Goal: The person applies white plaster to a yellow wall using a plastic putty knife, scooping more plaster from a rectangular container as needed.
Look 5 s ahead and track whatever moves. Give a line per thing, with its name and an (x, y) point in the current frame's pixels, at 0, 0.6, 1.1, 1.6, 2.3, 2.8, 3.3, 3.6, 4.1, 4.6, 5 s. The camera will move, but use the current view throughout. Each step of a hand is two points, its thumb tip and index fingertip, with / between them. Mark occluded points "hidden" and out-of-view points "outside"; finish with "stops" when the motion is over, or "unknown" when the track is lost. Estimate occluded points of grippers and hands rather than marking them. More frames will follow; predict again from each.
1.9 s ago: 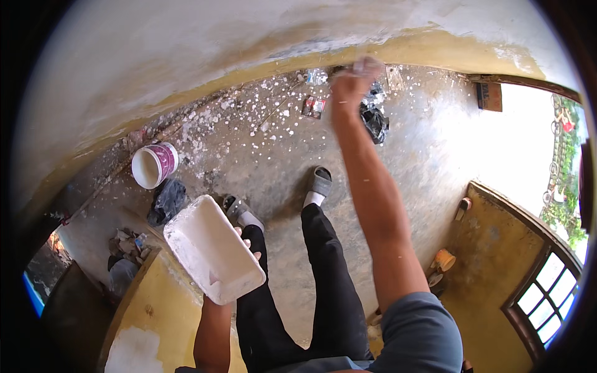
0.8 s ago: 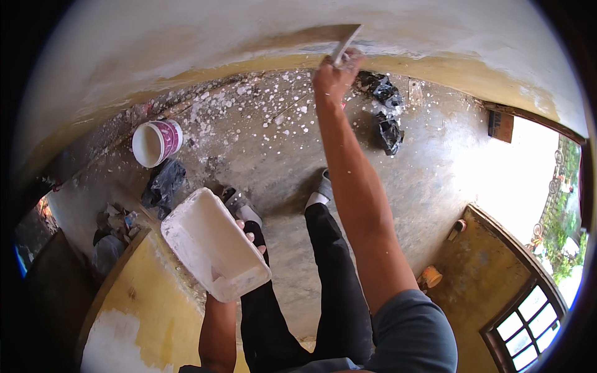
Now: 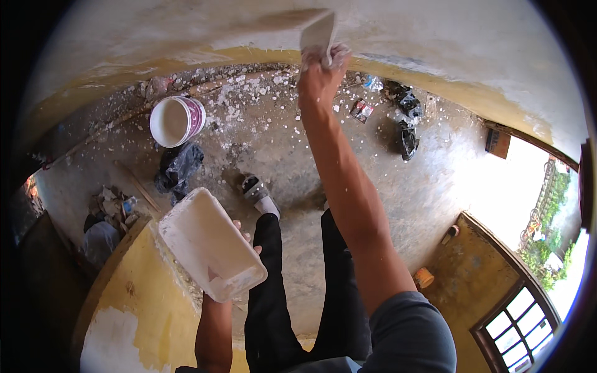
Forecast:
white rectangular plaster container: (212, 244) (212, 243) (213, 245) (216, 245) (269, 254) (263, 286) (273, 300) (272, 324) (267, 341) (240, 352) (269, 360)
plastic putty knife: (319, 38) (329, 62) (414, 56) (284, 97) (382, 55) outside (457, 66) (458, 52) (499, 36) hidden hidden
left hand: (195, 242)/(226, 219) (196, 239)/(228, 221) (200, 242)/(225, 222) (198, 245)/(223, 221) (246, 256)/(274, 228) (223, 269)/(251, 243) (231, 323)/(258, 277) (237, 351)/(255, 306) (233, 365)/(247, 321) (201, 367)/(225, 328) (204, 369)/(256, 330)
right hand: (317, 48)/(324, 50) (333, 73)/(338, 76) (403, 65)/(410, 65) (289, 107)/(294, 103) (373, 59)/(382, 60) outside (457, 69)/(452, 63) (465, 59)/(462, 53) (510, 39)/(500, 32) unknown

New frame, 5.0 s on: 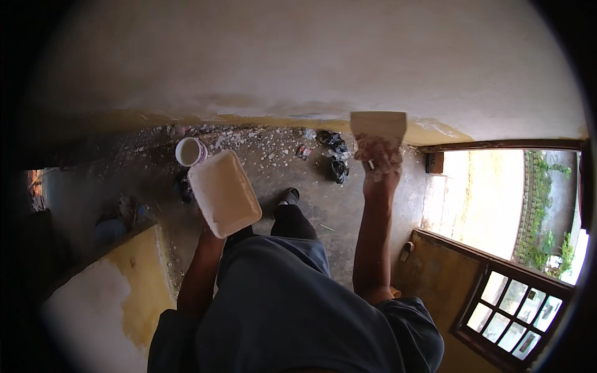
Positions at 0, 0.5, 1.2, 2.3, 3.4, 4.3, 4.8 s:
white rectangular plaster container: (224, 193) (275, 164) (290, 134) (237, 148) (232, 157) (242, 179) (242, 192)
plastic putty knife: (378, 133) (286, 153) (314, 121) (347, 73) (352, 85) (346, 71) (325, 96)
left hand: (203, 186)/(224, 173) (255, 155)/(279, 145) (278, 127)/(288, 126) (223, 144)/(238, 139) (222, 150)/(235, 145) (234, 178)/(249, 170) (229, 192)/(245, 181)
right hand: (381, 148)/(388, 138) (291, 157)/(296, 143) (329, 122)/(331, 119) (360, 71)/(358, 69) (368, 84)/(366, 86) (335, 79)/(332, 66) (314, 108)/(316, 95)

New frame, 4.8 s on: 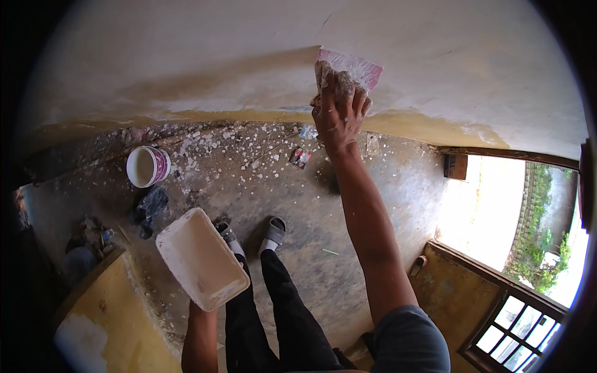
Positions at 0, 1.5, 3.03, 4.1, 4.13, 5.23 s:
white rectangular plaster container: (202, 259) (196, 267) (200, 258) (192, 260) (190, 262) (159, 251)
plastic putty knife: (346, 75) (447, 102) (458, 35) (383, 122) (386, 122) (344, 76)
left hand: (182, 261)/(206, 238) (177, 263)/(202, 242) (182, 257)/(207, 237) (177, 257)/(199, 238) (176, 258)/(197, 240) (147, 248)/(167, 231)
right hand: (324, 97)/(330, 71) (439, 118)/(435, 96) (437, 37)/(453, 5) (376, 127)/(389, 120) (381, 123)/(394, 117) (324, 86)/(346, 84)

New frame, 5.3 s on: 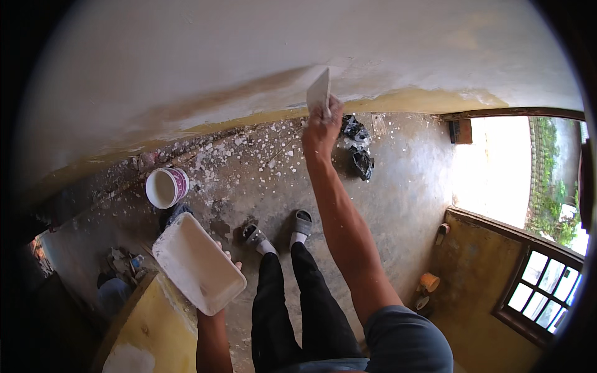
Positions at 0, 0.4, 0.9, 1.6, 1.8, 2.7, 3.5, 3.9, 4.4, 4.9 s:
white rectangular plaster container: (199, 263) (202, 259) (230, 261) (291, 261) (314, 273) outside (367, 319) (403, 313) (350, 284) hidden
plastic putty knife: (320, 93) (367, 85) (339, 70) (384, 256) (408, 297) (506, 357) (390, 312) (478, 265) (501, 97) (523, 35)
right hand: (326, 101)/(334, 92) (371, 85)/(378, 82) (330, 89)/(338, 79) (397, 278)/(389, 263) (412, 322)/(401, 304) (509, 355)/(538, 316) (438, 290)/(424, 260) (527, 227)/(502, 215) (513, 105)/(510, 117) (529, 29)/(524, 28)

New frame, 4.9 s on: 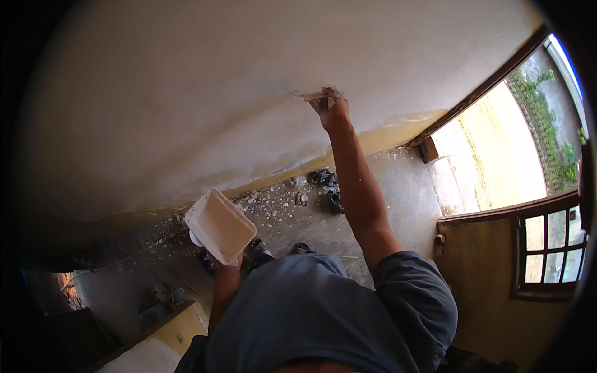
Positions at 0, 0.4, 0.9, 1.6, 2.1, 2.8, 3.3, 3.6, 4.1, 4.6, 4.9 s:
white rectangular plaster container: hidden hidden hidden hidden hidden hidden hidden (206, 192) (210, 196) (215, 196) (218, 195)
plastic putty knife: (320, 95) (326, 55) (305, 119) (321, 118) (331, 117) (348, 124) (332, 99) (345, 41) (375, 88) (340, 125) (356, 96)
right hand: (322, 88)/(321, 88) (345, 60)/(340, 62) (314, 115)/(313, 115) outside (336, 115)/(336, 115) (348, 126)/(353, 122) (334, 99)/(337, 95) (356, 33)/(350, 34) (375, 91)/(377, 89) (347, 125)/(348, 124) (361, 94)/(362, 95)

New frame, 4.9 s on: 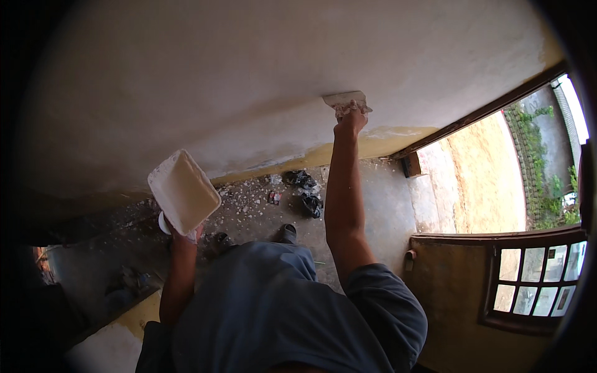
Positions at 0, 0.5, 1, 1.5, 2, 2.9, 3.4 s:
white rectangular plaster container: (184, 192) (209, 173) (221, 162) (231, 162) (221, 157) (204, 168) (200, 169)
plastic putty knife: (346, 104) (233, 142) (224, 159) (229, 156) (283, 138) (366, 69) (327, 130)
left hand: (168, 200)/(174, 180) (192, 162)/(212, 147) (197, 153)/(226, 139) (203, 151)/(233, 138) (198, 155)/(212, 145) (187, 163)/(200, 149) (181, 168)/(193, 153)
right hand: (352, 103)/(352, 103) (243, 126)/(253, 110) (223, 151)/(232, 137) (231, 144)/(240, 130) (292, 130)/(293, 128) (380, 64)/(377, 65) (334, 127)/(333, 127)

